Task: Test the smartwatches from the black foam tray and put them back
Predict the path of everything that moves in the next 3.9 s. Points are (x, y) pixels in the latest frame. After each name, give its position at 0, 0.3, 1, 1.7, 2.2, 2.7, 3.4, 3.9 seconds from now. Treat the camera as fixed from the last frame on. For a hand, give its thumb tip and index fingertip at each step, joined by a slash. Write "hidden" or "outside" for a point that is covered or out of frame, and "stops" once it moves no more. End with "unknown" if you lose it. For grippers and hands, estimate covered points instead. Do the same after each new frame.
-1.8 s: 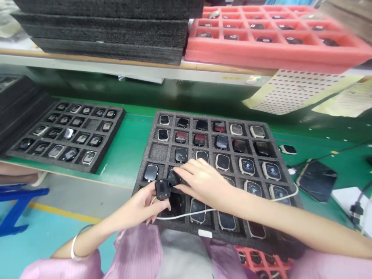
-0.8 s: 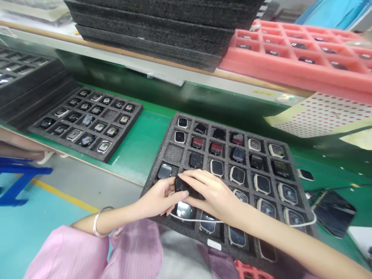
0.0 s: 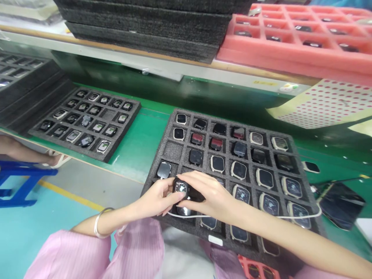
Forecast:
black charging dock with white cable: hidden hidden (174, 195) (148, 188) (152, 191) hidden hidden hidden
black smartwatch: (181, 188) (182, 190) (192, 178) hidden hidden hidden (184, 177) (184, 177)
black smartwatch: (164, 169) (164, 169) (164, 169) (166, 169) (158, 190) (156, 193) (158, 204) (159, 204)
left hand: (188, 191)/(182, 192) (188, 192)/(183, 193) (182, 218)/(180, 202) (153, 204)/(159, 190) (164, 195)/(166, 186) (156, 205)/(162, 198) (165, 208)/(166, 207) (165, 208)/(166, 204)
right hand: (179, 203)/(176, 178) (179, 203)/(177, 180) (190, 187)/(190, 172) (166, 174)/(161, 165) (161, 198)/(149, 185) (162, 200)/(151, 186) (161, 215)/(152, 195) (159, 216)/(153, 198)

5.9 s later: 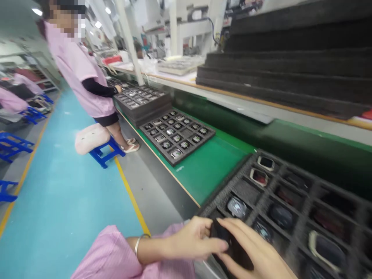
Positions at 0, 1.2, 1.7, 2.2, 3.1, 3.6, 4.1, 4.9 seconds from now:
black charging dock with white cable: hidden hidden outside (243, 254) hidden hidden hidden hidden
black smartwatch: (224, 236) (217, 240) (218, 234) stops
black smartwatch: hidden hidden hidden (262, 276) (252, 277) outside outside outside
left hand: (230, 246)/(222, 244) (226, 248)/(227, 245) outside outside/(254, 263) outside outside outside outside
right hand: (228, 244)/(218, 221) (223, 253)/(217, 229) (235, 248)/(230, 227) (261, 268)/(253, 256) outside/(246, 269) outside/(245, 271) stops

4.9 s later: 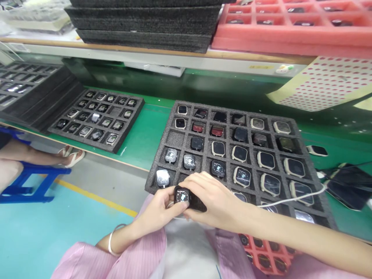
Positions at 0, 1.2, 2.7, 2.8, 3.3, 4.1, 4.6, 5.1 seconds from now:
black smartwatch: (183, 196) (186, 188) stops
silver smartwatch: hidden (214, 202) (246, 187) (253, 194) (218, 197) (215, 195) stops
right hand: (185, 204)/(181, 191) (219, 208)/(216, 205) (245, 203)/(244, 179) (252, 207)/(249, 180) (219, 208)/(212, 189) (216, 211)/(211, 186) (219, 211)/(210, 184) (216, 209)/(209, 185)

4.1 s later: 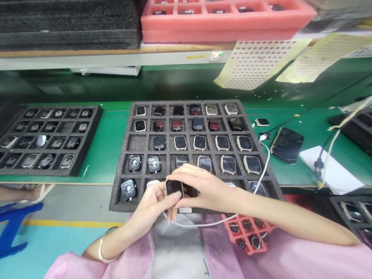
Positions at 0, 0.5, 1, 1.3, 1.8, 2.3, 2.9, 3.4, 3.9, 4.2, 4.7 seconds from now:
black charging dock with white cable: hidden hidden hidden (166, 191) (160, 195) (189, 190) hidden hidden hidden hidden (203, 208)
silver smartwatch: hidden hidden hidden hidden (205, 191) (213, 193) (206, 194) (205, 199) (212, 204) (208, 201) (221, 195)
left hand: (180, 192)/(179, 199) (181, 191)/(180, 197) (182, 189)/(180, 194) (181, 202)/(178, 188) (167, 203)/(173, 185) (203, 213)/(200, 193) (217, 203)/(213, 209) (216, 206)/(214, 205) (218, 209)/(215, 215) (217, 207)/(210, 209) (216, 231)/(212, 213)
right hand: (175, 206)/(167, 182) (177, 205)/(165, 181) (174, 204)/(166, 182) (179, 202)/(172, 180) (202, 195)/(201, 188) (212, 200)/(205, 184) unknown

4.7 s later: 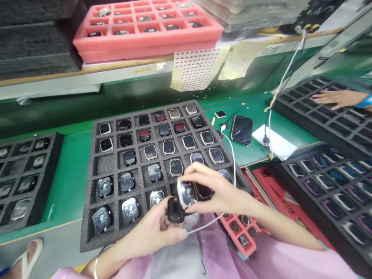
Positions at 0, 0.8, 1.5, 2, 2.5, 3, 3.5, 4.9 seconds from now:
black charging dock with white cable: (176, 210) (181, 200) hidden hidden (180, 199) (184, 201) (188, 199) hidden
silver smartwatch: (204, 188) (210, 190) (193, 203) (192, 203) (200, 199) (205, 187) stops
silver smartwatch: (224, 177) (224, 177) (224, 177) (224, 177) (224, 177) (226, 180) (223, 194) (193, 205)
left hand: (187, 229)/(185, 211) (208, 218)/(200, 200) (202, 208)/(195, 216) (200, 207)/(192, 213) (203, 208)/(197, 204) (206, 210)/(202, 202) (209, 222)/(203, 205) (206, 210)/(201, 212)
right hand: (187, 209)/(178, 183) (207, 202)/(204, 181) (197, 221)/(187, 194) (197, 221)/(187, 193) (204, 211)/(195, 187) (231, 188)/(222, 177) (224, 204)/(217, 183) (196, 219)/(191, 199)

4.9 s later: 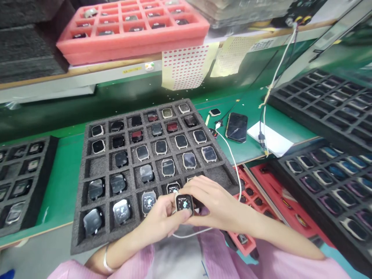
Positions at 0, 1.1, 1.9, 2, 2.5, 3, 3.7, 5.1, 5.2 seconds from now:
black smartwatch: (92, 221) (92, 221) (94, 214) (91, 214) (99, 206) (108, 199) (100, 212) (108, 206) (108, 207)
black smartwatch: (121, 211) (121, 211) (121, 211) (119, 203) (131, 197) (144, 191) (124, 199) (132, 198) (131, 198)
silver smartwatch: (184, 204) (219, 174) stops
left hand: (193, 209)/(190, 211) outside/(219, 193) (94, 214)/(95, 204) (97, 216)/(96, 206) unknown
right hand: (184, 218)/(180, 198) (200, 257)/(180, 205) (152, 191)/(147, 188) (126, 206)/(120, 202) (123, 207)/(122, 191) (135, 197)/(135, 181) (116, 204)/(114, 185) (125, 205)/(120, 187) (125, 205)/(119, 187)

